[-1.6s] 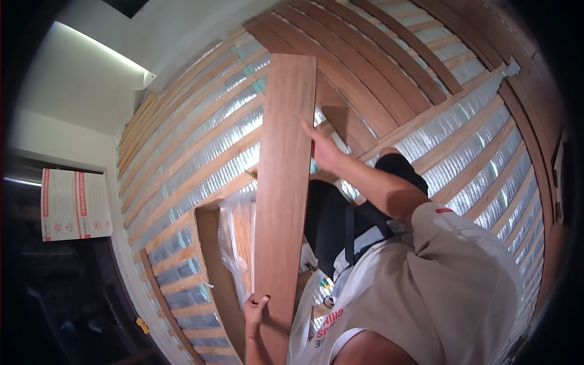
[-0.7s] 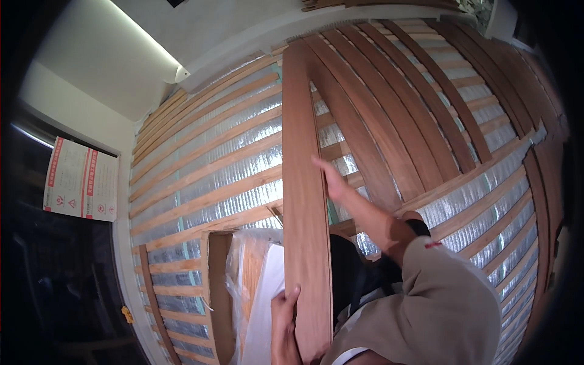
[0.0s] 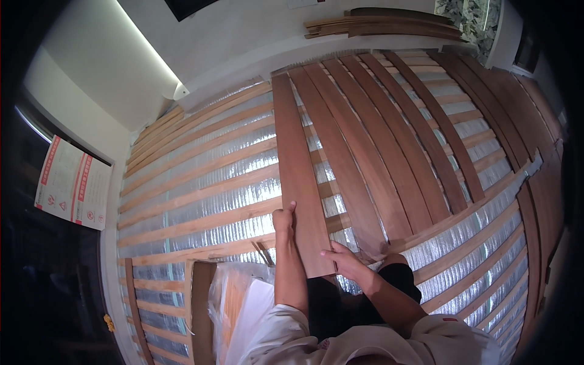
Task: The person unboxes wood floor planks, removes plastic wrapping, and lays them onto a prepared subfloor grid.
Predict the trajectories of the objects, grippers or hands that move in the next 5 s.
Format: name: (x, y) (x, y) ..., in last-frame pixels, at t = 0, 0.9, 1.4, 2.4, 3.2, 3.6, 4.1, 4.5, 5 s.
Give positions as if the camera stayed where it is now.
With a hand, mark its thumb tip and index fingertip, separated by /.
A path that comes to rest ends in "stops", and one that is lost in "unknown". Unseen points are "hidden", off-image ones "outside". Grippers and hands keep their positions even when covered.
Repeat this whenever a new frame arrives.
reddish-brown wood floor plank: (299, 169) (318, 172) (324, 184) stops
reddish-brown wood floor plank: hidden hidden hidden (258, 331) (257, 345) (278, 338) (308, 327) (332, 311) (329, 257)
white foam wrapping sheet: (255, 310) (255, 310) (254, 323) outside outside outside outside outside hidden
left hand: (293, 202)/(291, 208) (283, 317)/(285, 316) (273, 328)/(258, 314) outside (267, 340)/(247, 326) (300, 333)/(268, 316) outside (265, 359)/(256, 351) (278, 328)/(281, 334)
right hand: (323, 253)/(318, 245) (352, 250)/(353, 253) (371, 262)/(371, 261) (427, 286)/(426, 284) (434, 263)/(433, 259) (311, 323)/(298, 312) (361, 264)/(351, 258) (380, 267)/(375, 255) (365, 222)/(350, 213)

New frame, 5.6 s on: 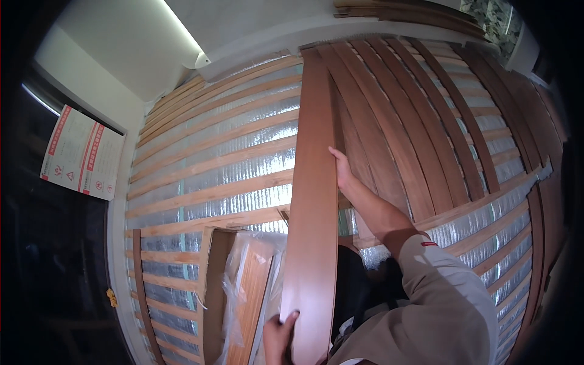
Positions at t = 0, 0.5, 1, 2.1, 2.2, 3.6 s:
reddish-brown wood floor plank: (315, 196) (308, 159) (310, 154) (325, 165) (328, 165) (312, 146)
left hand: (295, 314)/(287, 321) (298, 208)/(299, 219) (304, 195)/(306, 204) (310, 281)/(300, 278) (307, 287)/(295, 283) (302, 337)/(303, 338)
right hand: (329, 152)/(318, 155) (322, 209)/(318, 198) (326, 193)/(323, 184) (353, 234)/(352, 234) (354, 234)/(353, 233) (418, 226)/(416, 224)

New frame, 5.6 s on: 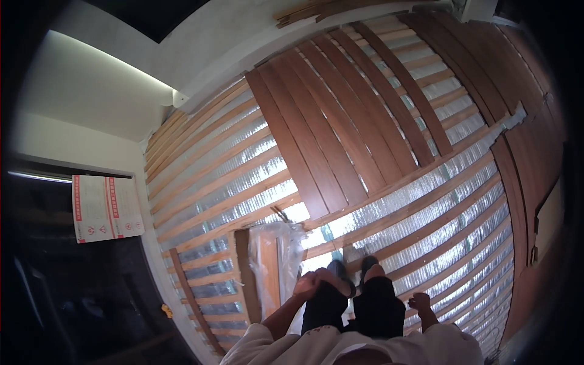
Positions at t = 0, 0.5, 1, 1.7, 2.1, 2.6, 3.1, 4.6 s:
reddish-brown wood floor plank: (308, 141) (308, 141) (308, 141) (308, 141) (308, 141) (308, 116) (339, 108) (389, 100)
reddish-brown wood floor plank: (288, 151) (288, 151) (288, 151) (288, 151) (280, 147) (298, 140) (330, 129) (378, 111)
set of loose wood floor planks: (365, 114) (365, 114) (365, 114) (365, 114) (365, 114) (359, 95) (385, 87) (423, 81)
left hand: (318, 279)/(316, 276) (231, 281)/(234, 284) (170, 108)/(174, 109) (242, 110)/(242, 112) (264, 114)/(261, 119) (277, 106)/(275, 109) (301, 94)/(298, 98) (345, 74)/(343, 77)
right hand: (409, 302)/(412, 302) (406, 195)/(405, 197) (277, 189)/(278, 191) (276, 162)/(275, 162) (290, 169)/(284, 171) (305, 159)/(299, 160) (334, 148)/(328, 149) (330, 119)/(339, 122)

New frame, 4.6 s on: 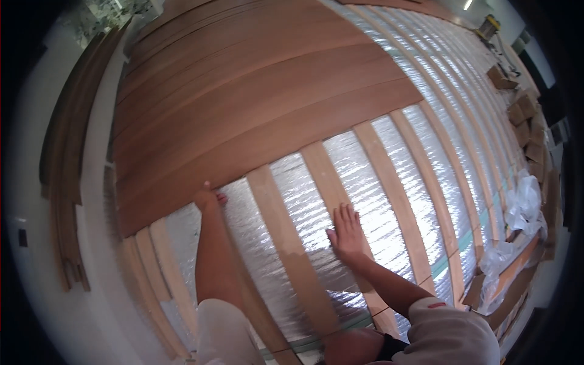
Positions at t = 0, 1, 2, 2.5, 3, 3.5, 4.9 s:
reddish-brown wood floor plank: (269, 111) (272, 84) stops
reddish-brown wood floor plank: (274, 141) (280, 104) stops
set of loose wood floor planks: (242, 53) (242, 32) stops
left hand: (204, 181)/(211, 188) outside unknown
right hand: (330, 226)/(338, 206) (349, 234)/(348, 228) (467, 298)/(465, 295) (471, 316)/(470, 314) (474, 291)/(476, 288) (478, 285)/(474, 288) (485, 299)/(479, 295)

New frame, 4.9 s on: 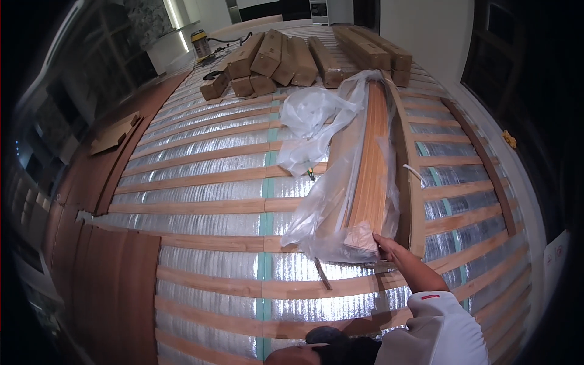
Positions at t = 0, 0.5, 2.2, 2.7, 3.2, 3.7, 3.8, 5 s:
reddish-brown wood floor plank: (372, 160) (353, 173) (319, 209) (259, 256) (227, 336) (200, 357) (191, 362) (166, 345)
white foam strip: hidden hidden (425, 188) (477, 226) stops
left hand: outside (281, 300)/(285, 294) (281, 329)/(287, 327) outside/(208, 364) outside outside outside outside
right hand: (373, 232)/(364, 239) (335, 260)/(325, 262) (498, 235)/(498, 233) (330, 215)/(325, 219) (295, 246)/(286, 245) (206, 318)/(205, 318) (192, 327)/(191, 327) (174, 339)/(180, 343)

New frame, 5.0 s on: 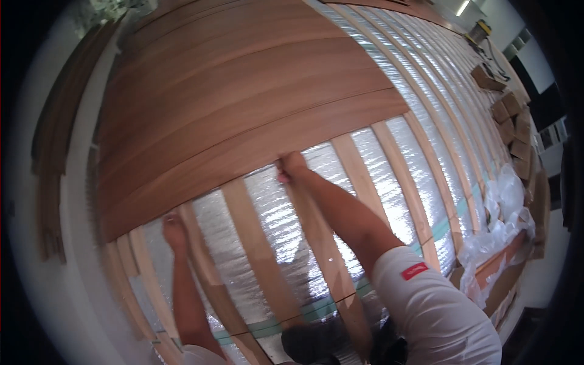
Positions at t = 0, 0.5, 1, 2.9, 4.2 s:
reddish-brown wood floor plank: (260, 148) (321, 131) stops
reddish-brown wood floor plank: (500, 260) (500, 260) (490, 270) (307, 223) (298, 185)
left hand: (175, 216)/(177, 220) (283, 324)/(278, 321) (283, 288)/(280, 284) (219, 261)/(211, 251) (192, 278)/(193, 280)
right hand: (281, 155)/(281, 167) (454, 251)/(454, 253) (457, 286)/(453, 293) (410, 207)/(403, 199) (364, 235)/(368, 231)

